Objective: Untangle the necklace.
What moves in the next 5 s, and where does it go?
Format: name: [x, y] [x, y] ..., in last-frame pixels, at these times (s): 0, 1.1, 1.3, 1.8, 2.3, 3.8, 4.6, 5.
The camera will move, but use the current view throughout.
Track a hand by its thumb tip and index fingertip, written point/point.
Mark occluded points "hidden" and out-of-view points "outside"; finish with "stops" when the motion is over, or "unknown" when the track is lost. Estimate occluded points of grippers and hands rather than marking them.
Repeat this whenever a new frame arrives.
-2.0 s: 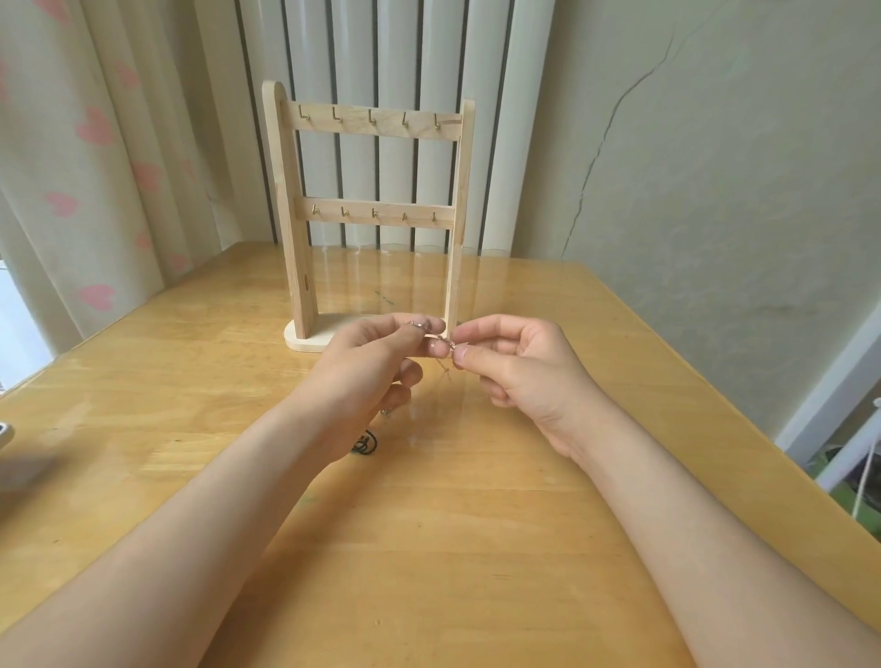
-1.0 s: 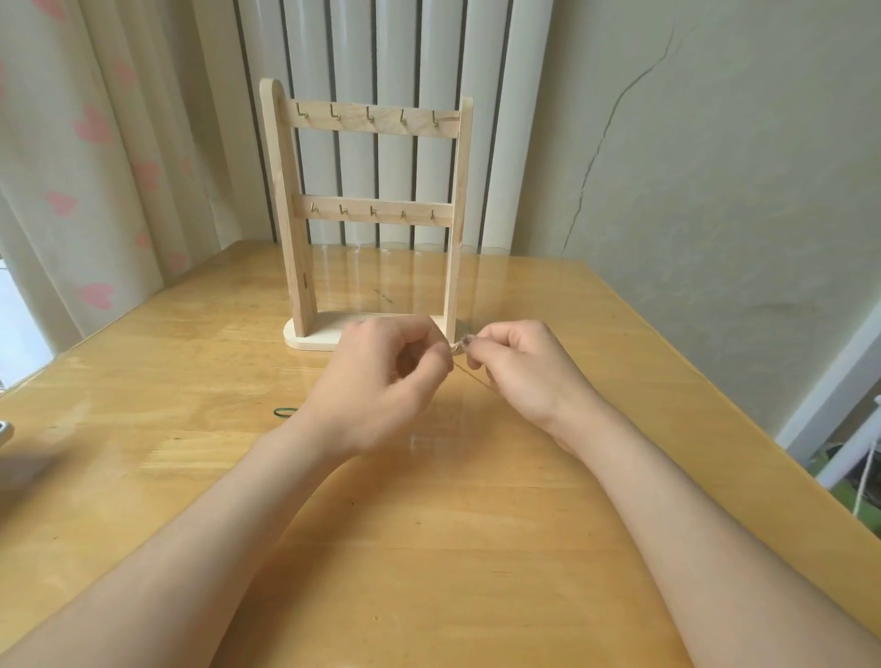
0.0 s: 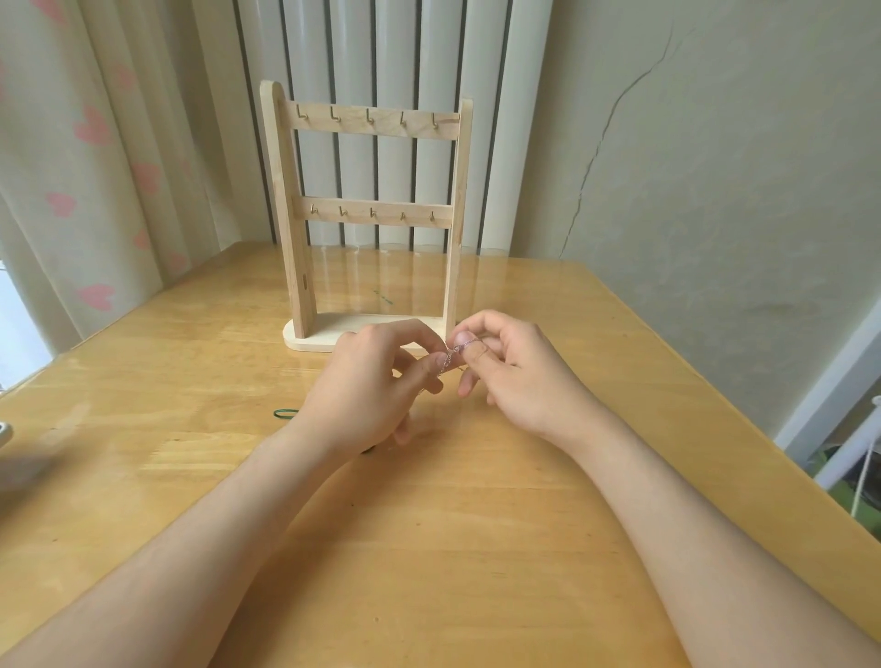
left hand: [451, 354]/[444, 367] [429, 362]/[422, 376] [432, 350]/[427, 373] [436, 344]/[431, 362] [430, 339]/[426, 353] [430, 327]/[429, 342] [431, 351]/[434, 370] [430, 352]/[429, 366]
right hand: [460, 336]/[450, 349] [467, 344]/[458, 344] [489, 358]/[476, 364] [450, 357]/[442, 365] [449, 352]/[446, 365] [433, 364]/[427, 349] [453, 343]/[450, 338] [455, 338]/[452, 326]

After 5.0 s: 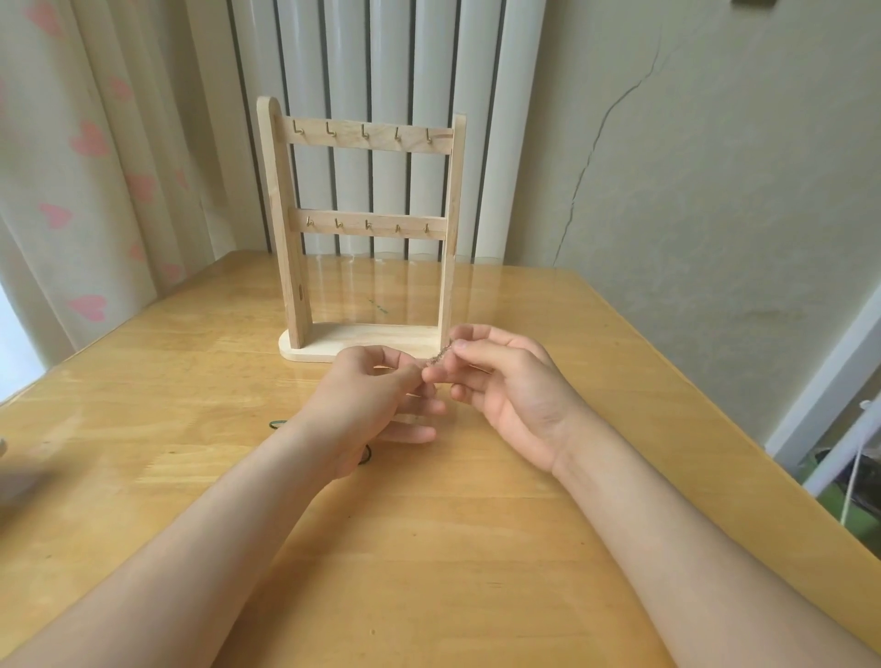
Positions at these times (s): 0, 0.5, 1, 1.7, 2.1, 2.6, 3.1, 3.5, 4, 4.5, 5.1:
thin metal chain necklace: [434, 361] [430, 359] [438, 351] [438, 352] [447, 356] [445, 354] [443, 353] [452, 355] [454, 360] [454, 359] [445, 365]
left hand: [425, 362]/[425, 376] [408, 339]/[407, 351] [414, 337]/[415, 342] [422, 339]/[422, 344] [414, 334]/[413, 329] [408, 359]/[430, 330] [421, 354]/[437, 332] [422, 364]/[443, 327] [426, 368]/[450, 331] [424, 369]/[430, 327] [437, 361]/[418, 325]
right hand: [450, 349]/[447, 337] [463, 373]/[455, 359] [455, 350]/[440, 359] [448, 356]/[440, 362] [457, 356]/[453, 373] [459, 360]/[461, 358] [443, 386]/[449, 364] [435, 374]/[464, 372] [437, 384]/[446, 402] [476, 333]/[483, 349] [468, 342]/[457, 346]

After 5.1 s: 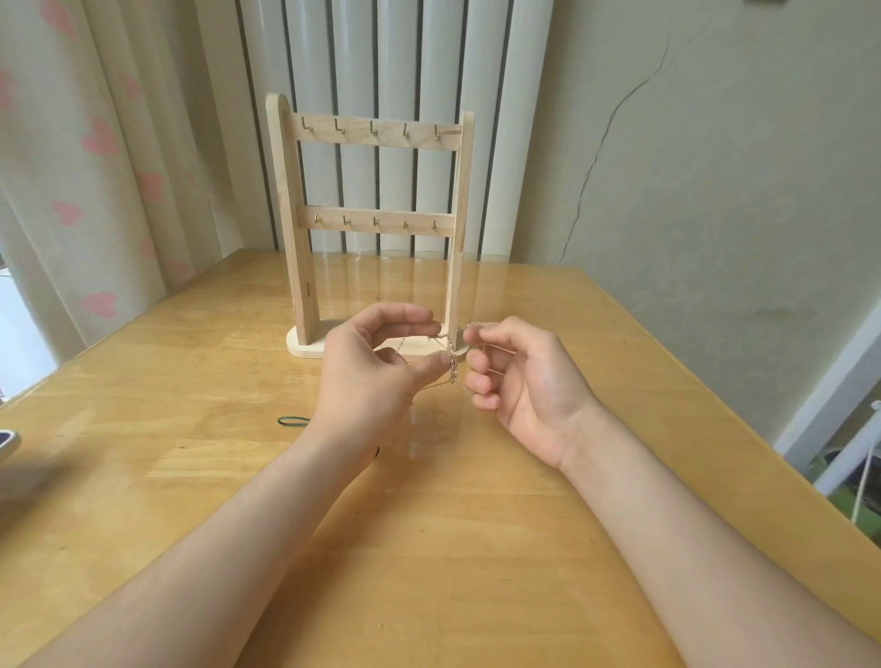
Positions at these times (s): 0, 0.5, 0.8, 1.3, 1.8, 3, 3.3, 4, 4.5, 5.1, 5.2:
thin metal chain necklace: [453, 362] [442, 351] [444, 350] [448, 348] [458, 348] [440, 344] [434, 339] [428, 346] [430, 351] [434, 342] [433, 342]
left hand: [445, 357]/[426, 322] [438, 351]/[423, 329] [439, 349]/[417, 339] [436, 329]/[433, 359] [455, 354]/[445, 369] [428, 365]/[422, 351] [431, 359]/[402, 354] [430, 359]/[388, 349] [417, 363]/[398, 356] [405, 370]/[402, 353] [405, 370]/[400, 351]
right hand: [476, 339]/[465, 343] [444, 358]/[461, 353] [446, 362]/[457, 348] [457, 358]/[465, 346] [465, 345]/[465, 329] [450, 359]/[464, 342] [454, 349]/[447, 349] [451, 362]/[442, 364] [449, 353]/[441, 366] [449, 362]/[458, 358] [452, 363]/[458, 355]

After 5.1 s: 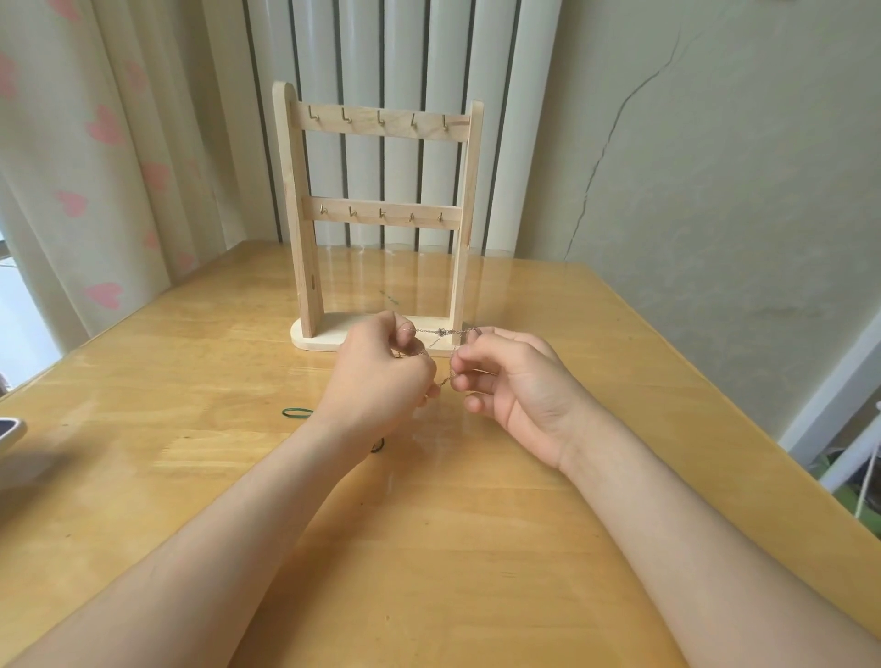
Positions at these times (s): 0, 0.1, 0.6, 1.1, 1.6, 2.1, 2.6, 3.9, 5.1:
thin metal chain necklace: [440, 335] [439, 335] [460, 353] [458, 353] [444, 356] [446, 361] [456, 359] [445, 367] [451, 373]
left hand: [411, 364]/[408, 346] [411, 363]/[406, 344] [458, 398]/[428, 350] [443, 330]/[444, 347] [426, 332]/[443, 348] [423, 343]/[425, 339] [459, 349]/[448, 358] [435, 345]/[432, 360] [453, 351]/[456, 354]
right hand: [455, 356]/[465, 351] [458, 356]/[464, 348] [462, 333]/[453, 342] [466, 341]/[451, 340] [464, 353]/[444, 349] [460, 350]/[448, 365] [466, 347]/[454, 364] [451, 360]/[454, 369] [463, 350]/[456, 362]

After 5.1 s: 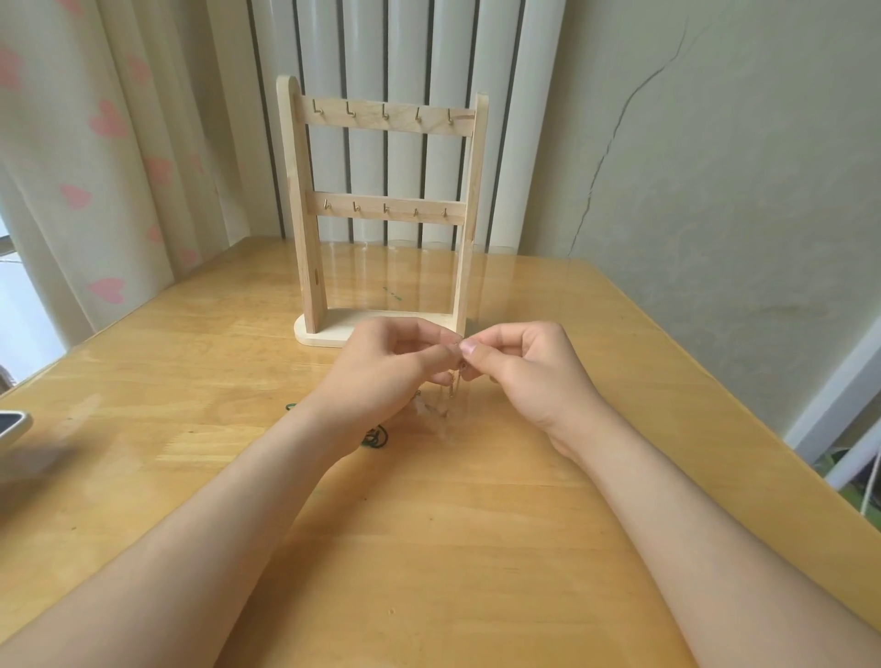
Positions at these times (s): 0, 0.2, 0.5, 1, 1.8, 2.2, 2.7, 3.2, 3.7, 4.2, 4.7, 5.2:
thin metal chain necklace: [456, 369] [460, 358] [459, 357] [453, 353] [453, 359] [453, 360] [452, 358] [451, 363] [444, 366] [451, 374] [459, 377] [462, 393]
left hand: [457, 347]/[461, 350] [453, 340]/[453, 355] [450, 339]/[455, 358] [442, 332]/[445, 354] [447, 338]/[448, 361] [437, 334]/[438, 357] [446, 331]/[450, 362] [441, 336]/[435, 370] [442, 340]/[425, 373] [446, 348]/[432, 378] [455, 361]/[462, 359] [456, 370]/[457, 381]
right hand: [468, 346]/[460, 358] [473, 341]/[463, 356] [472, 339]/[465, 351] [467, 346]/[462, 339] [442, 358]/[459, 364] [464, 361]/[462, 361] [477, 359]/[466, 356] [457, 373]/[460, 366] [450, 360]/[447, 354] [459, 363]/[457, 367] [462, 365]/[461, 374] [466, 384]/[469, 392]

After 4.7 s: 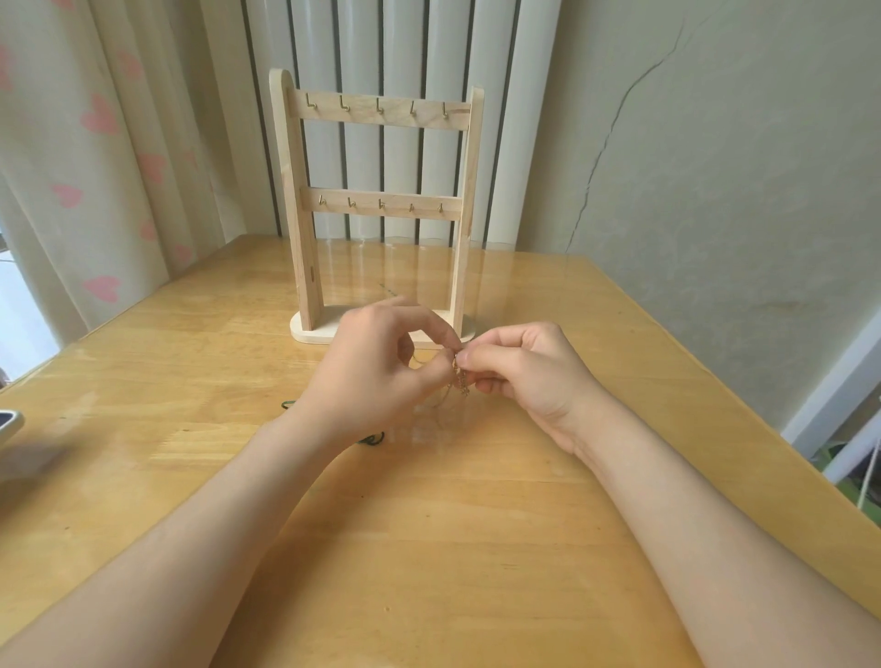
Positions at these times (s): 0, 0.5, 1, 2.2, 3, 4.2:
thin metal chain necklace: [456, 373] [459, 389] [453, 395] [448, 380] [448, 373] [453, 363]
left hand: [451, 357]/[458, 355] [452, 366]/[453, 377] [448, 370]/[448, 384] [447, 349]/[443, 367] [446, 342]/[446, 364] [443, 350]/[456, 355]
right hand: [458, 361]/[457, 370] [463, 380]/[465, 388] [458, 387]/[458, 395] [455, 361]/[453, 370] [459, 355]/[454, 367] [461, 337]/[460, 358]

